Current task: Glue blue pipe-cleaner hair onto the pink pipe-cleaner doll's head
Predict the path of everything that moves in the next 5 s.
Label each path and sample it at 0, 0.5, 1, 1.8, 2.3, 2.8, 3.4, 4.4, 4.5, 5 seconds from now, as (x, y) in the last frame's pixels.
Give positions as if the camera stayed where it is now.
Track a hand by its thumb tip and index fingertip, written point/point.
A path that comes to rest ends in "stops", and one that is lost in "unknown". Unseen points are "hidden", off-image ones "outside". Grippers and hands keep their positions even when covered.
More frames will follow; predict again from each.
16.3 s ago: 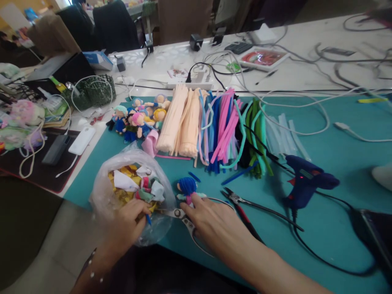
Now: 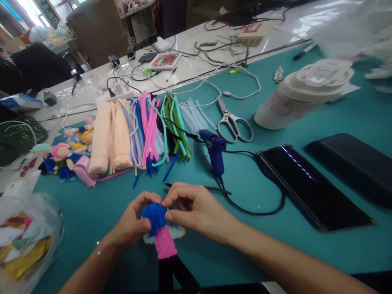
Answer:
short blue pipe-cleaner piece: (164, 209) (163, 210) (161, 209) (160, 208) (161, 208) (162, 208) (161, 209) (174, 176) (176, 173) (181, 177)
pink doll with blue hair: (164, 242) (163, 242) (163, 232) (162, 231) (162, 230) (163, 233) (161, 229) (153, 220) (147, 218) (138, 205)
left hand: (147, 225)/(156, 203) (146, 222)/(156, 203) (146, 217)/(151, 198) (146, 216)/(152, 198) (145, 216)/(151, 197) (148, 219)/(153, 200) (143, 216)/(150, 198) (137, 208)/(141, 184) (132, 205)/(136, 183) (119, 190)/(125, 176)
right hand: (163, 214)/(163, 211) (162, 212)/(162, 210) (164, 213)/(164, 212) (165, 210)/(165, 213) (166, 210)/(164, 215) (166, 212)/(167, 221) (173, 209)/(165, 213) (183, 179)/(183, 187) (184, 176)/(183, 183) (216, 144)/(235, 124)

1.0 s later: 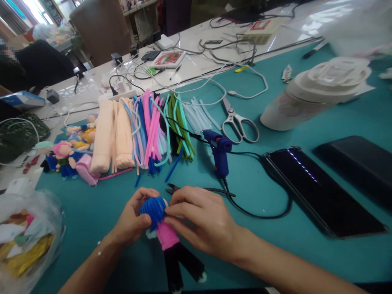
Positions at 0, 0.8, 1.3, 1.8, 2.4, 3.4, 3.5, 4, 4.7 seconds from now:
short blue pipe-cleaner piece: (164, 211) (163, 210) (164, 210) (165, 209) (164, 210) (177, 177) (179, 174) (184, 178) (184, 178)
pink doll with blue hair: (166, 234) (164, 233) (164, 232) (166, 235) (163, 231) (155, 222) (149, 219) (140, 205) (142, 200)
blue hot glue gun: (219, 150) (219, 150) (219, 150) (219, 150) (219, 150) (219, 150) (219, 150) (219, 150) (252, 146)
left hand: (148, 218)/(153, 198) (148, 217)/(154, 198) (148, 218)/(153, 197) (151, 220)/(155, 200) (145, 217)/(152, 199) (140, 209)/(143, 184) (134, 206)/(139, 183) (121, 190)/(127, 176) (124, 189)/(132, 174)
right hand: (167, 214)/(166, 214) (168, 211)/(168, 214) (169, 211)/(167, 217) (169, 214)/(169, 222) (176, 210)/(168, 214) (186, 180)/(186, 188) (188, 177)/(186, 184) (222, 145)/(243, 125) (226, 154)/(219, 144)

